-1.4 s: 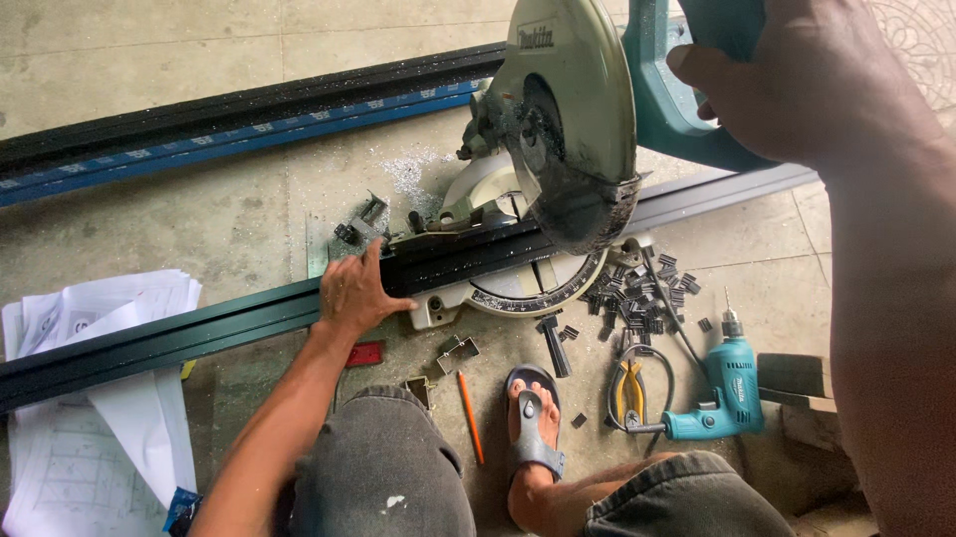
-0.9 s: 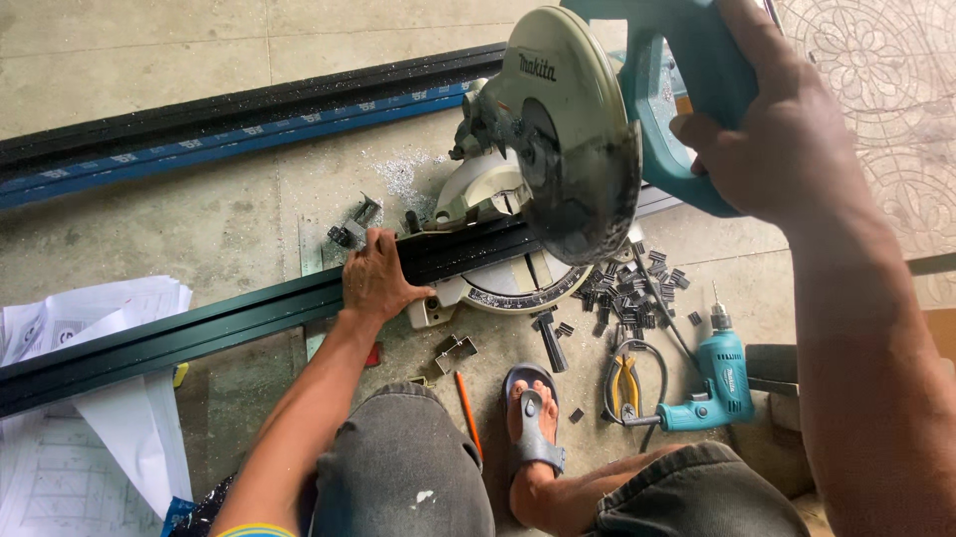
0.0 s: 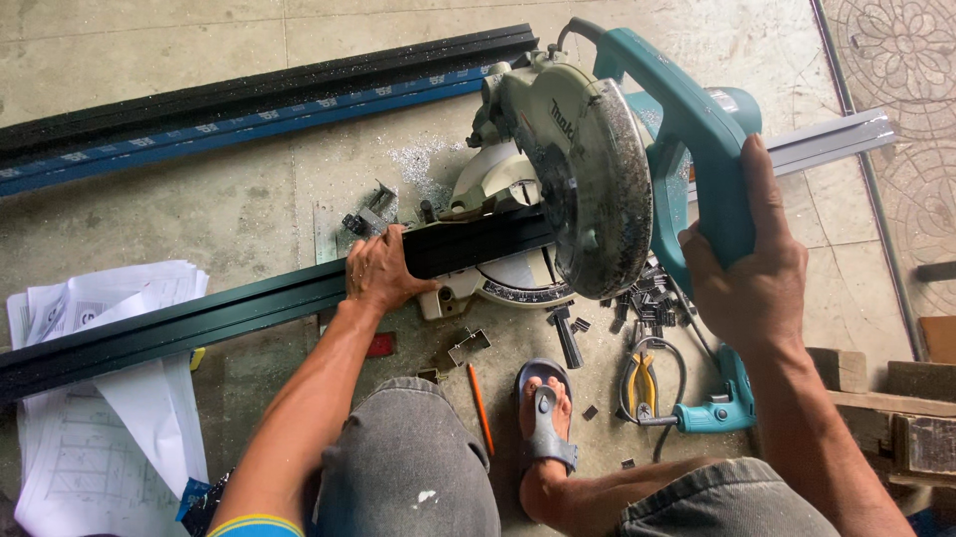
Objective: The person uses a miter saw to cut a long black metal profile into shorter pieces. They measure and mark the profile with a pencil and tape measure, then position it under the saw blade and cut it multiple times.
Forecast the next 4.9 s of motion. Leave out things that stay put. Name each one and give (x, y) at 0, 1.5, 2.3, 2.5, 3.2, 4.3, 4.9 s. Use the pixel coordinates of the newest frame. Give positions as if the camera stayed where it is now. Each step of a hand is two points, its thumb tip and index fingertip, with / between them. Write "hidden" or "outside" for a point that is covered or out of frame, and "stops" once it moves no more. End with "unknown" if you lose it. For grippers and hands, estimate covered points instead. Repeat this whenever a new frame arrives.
Makita miter saw: (615, 179) (603, 185) (604, 185) (602, 188) (619, 183) (605, 192) (597, 193)
right hand: (698, 234)/(761, 144) (686, 250)/(754, 171) (685, 252)/(752, 169) (686, 252)/(752, 172) (684, 255)/(739, 178) (674, 267)/(733, 192) (674, 268)/(740, 193)

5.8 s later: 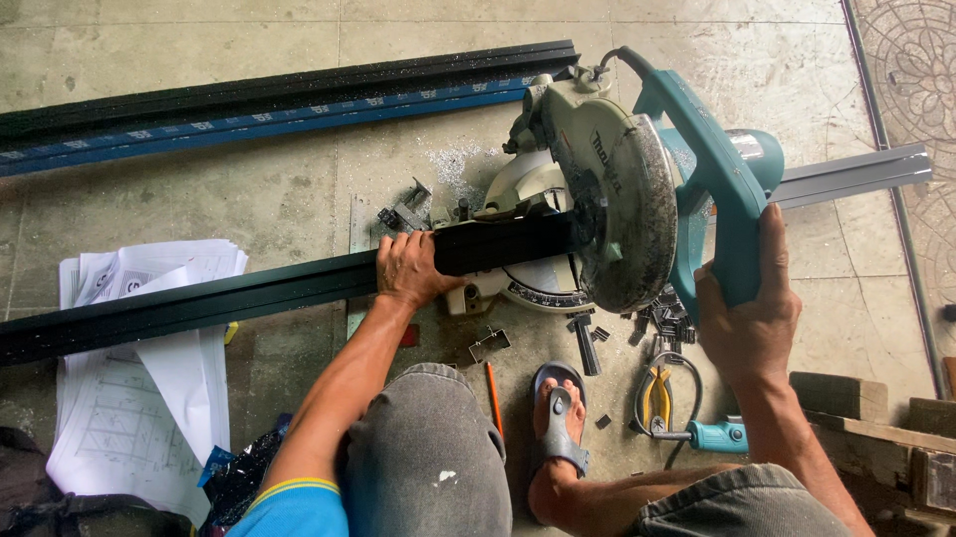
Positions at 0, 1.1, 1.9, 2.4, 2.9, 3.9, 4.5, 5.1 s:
Makita miter saw: (639, 201) (646, 188) (640, 196) (639, 197) (638, 199) (650, 176) (647, 184) (642, 192)
left hand: (472, 279)/(429, 245) (450, 286)/(428, 232) (453, 285)/(428, 231) (456, 284)/(427, 231) (456, 284)/(428, 232) (460, 291)/(424, 236) (448, 286)/(427, 234) (446, 287)/(429, 234)
right hand: (710, 278)/(778, 210) (729, 248)/(795, 165) (716, 265)/(782, 192) (711, 275)/(780, 205) (709, 277)/(779, 208) (742, 225)/(809, 117) (733, 238)/(799, 150) (722, 255)/(790, 173)

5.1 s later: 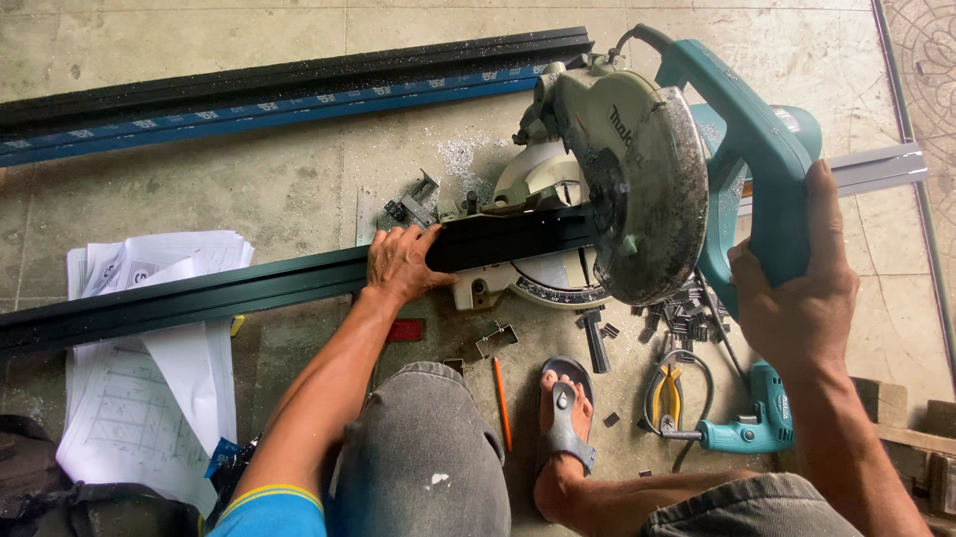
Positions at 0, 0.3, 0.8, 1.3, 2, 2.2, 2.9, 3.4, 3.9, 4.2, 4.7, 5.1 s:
Makita miter saw: (660, 185) (661, 185) (661, 187) (658, 188) (656, 193) (655, 192) (656, 194) (670, 154) (665, 126) stops
long black metal profile with blue film: (480, 240) (480, 240) (479, 241) (480, 241) (480, 240) (479, 240) (479, 240) (479, 242) (492, 243) (497, 256) (493, 274) (500, 272)
yellow-handled pliers: (668, 386) (668, 386) (668, 386) (668, 386) (668, 386) (668, 386) (668, 386) (668, 386) (668, 386) (668, 386) (672, 366) (670, 378)
left hand: (455, 281)/(438, 226) (455, 281)/(438, 227) (455, 281)/(437, 227) (457, 282)/(438, 226) (458, 280)/(436, 226) (457, 280)/(436, 227) (458, 280)/(435, 227) (455, 281)/(433, 226) (460, 277)/(428, 236) (453, 297)/(428, 258) (452, 310)/(427, 277) (467, 304)/(433, 290)
right hand: (746, 253)/(824, 167) (747, 254)/(823, 168) (743, 259)/(822, 177) (740, 261)/(820, 185) (730, 272)/(810, 200) (730, 270)/(808, 201) (727, 273)/(806, 205) (770, 175)/(874, 47) (779, 296)/(780, 288) (647, 406)/(672, 399) (652, 393)/(678, 373) (641, 405)/(680, 403)

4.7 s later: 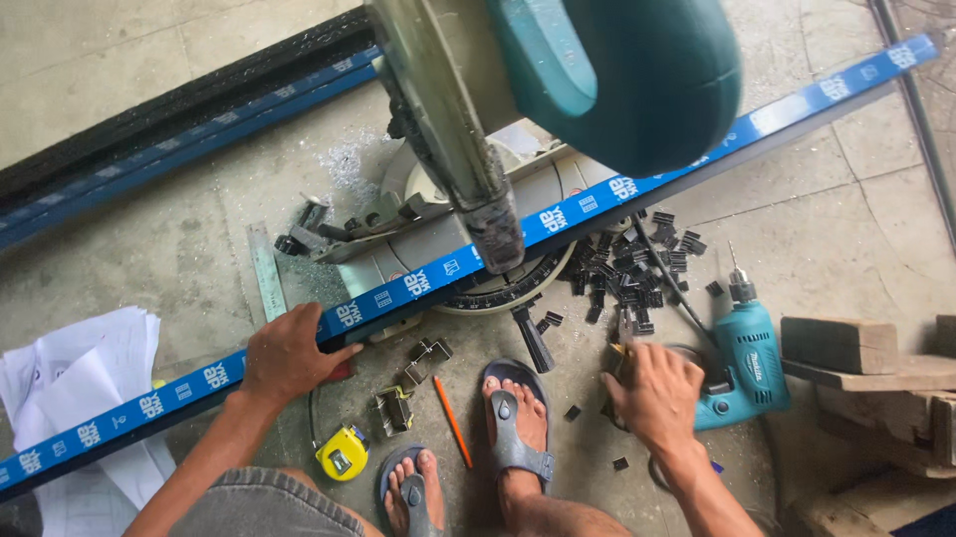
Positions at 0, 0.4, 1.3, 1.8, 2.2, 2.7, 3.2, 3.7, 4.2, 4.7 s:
long black metal profile with blue film: (396, 298) (395, 299) (434, 317) (448, 318) (434, 333) (436, 312) (438, 311) (427, 303) (449, 310) (442, 321)
yellow-handled pliers: (624, 343) (626, 355) (549, 359) (542, 345) (535, 358) (529, 334) (544, 330) (582, 360) (526, 334) (519, 342)
left hand: (357, 351)/(317, 324) (359, 349)/(325, 339) (400, 357)/(370, 351) (409, 366)/(367, 358) (390, 380)/(353, 375) (397, 367)/(360, 359) (403, 357)/(358, 352) (399, 349)/(359, 348) (417, 358)/(376, 349) (398, 372)/(362, 365)
right hand: (602, 382)/(628, 353) (594, 397)/(638, 384) (560, 413)/(551, 404) (542, 396)/(544, 396) (534, 397)/(541, 403) (533, 386)/(537, 397) (533, 380)/(547, 394) (565, 404)/(579, 416) (514, 380)/(517, 391) (511, 385)/(509, 390)

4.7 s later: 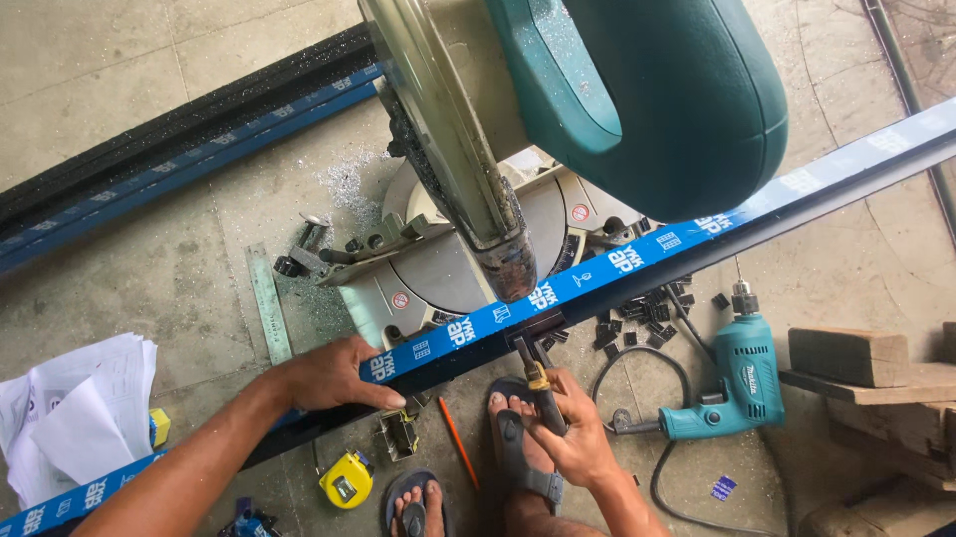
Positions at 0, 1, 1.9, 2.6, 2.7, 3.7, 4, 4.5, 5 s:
long black metal profile with blue film: (448, 346) (395, 334) (391, 330) (403, 324) (405, 323) (394, 329) (391, 331) stops
yellow-handled pliers: (536, 380) (607, 367) (580, 404) stops
short hollow metal profile offcut: (399, 433) (399, 433) (400, 436) (423, 316) (425, 315) stops
left hand: (404, 400)/(367, 393) (346, 354)/(297, 356) (362, 360)/(353, 311) (435, 344)/(394, 281) (435, 343)/(395, 282) (437, 342)/(397, 282) (438, 344)/(396, 284) stops
right hand: (520, 412)/(518, 416) (596, 396)/(603, 406) (418, 461)/(385, 403) (434, 343)/(399, 275) (437, 342)/(401, 274) (452, 302)/(440, 295) (452, 302)/(440, 293) (473, 419)/(463, 407) (468, 448)/(463, 445)

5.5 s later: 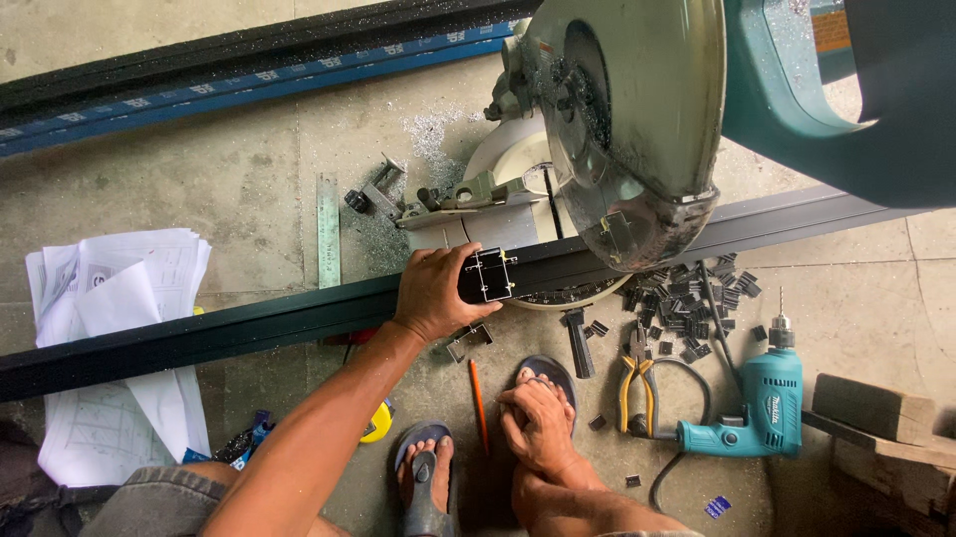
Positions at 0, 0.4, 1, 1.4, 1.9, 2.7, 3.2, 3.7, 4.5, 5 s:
Makita miter saw: (630, 116) (630, 116) (630, 116) (638, 118) (642, 97) (630, 164) (630, 186) stops
long black metal profile with blue film: (456, 280) (453, 283) (441, 287) (444, 294) (456, 250) (447, 237) stops
short hollow metal profile offcut: (491, 274) (493, 274) (507, 347) (464, 409) stops
left hand: (496, 308)/(477, 247) (497, 308)/(476, 248) (494, 387)/(496, 326) (431, 351)/(408, 305) (433, 296)/(396, 226) (424, 284)/(395, 225) (431, 281)/(400, 221) (431, 282)/(400, 228) stops
right hand: (507, 411)/(503, 404) (508, 411)/(502, 404) (666, 368)/(672, 352) outside/(871, 107) (814, 16)/(832, 88) (764, 232)/(886, 59) (743, 259)/(855, 145) (733, 268)/(847, 167) (728, 280)/(835, 185) (727, 282)/(838, 188)

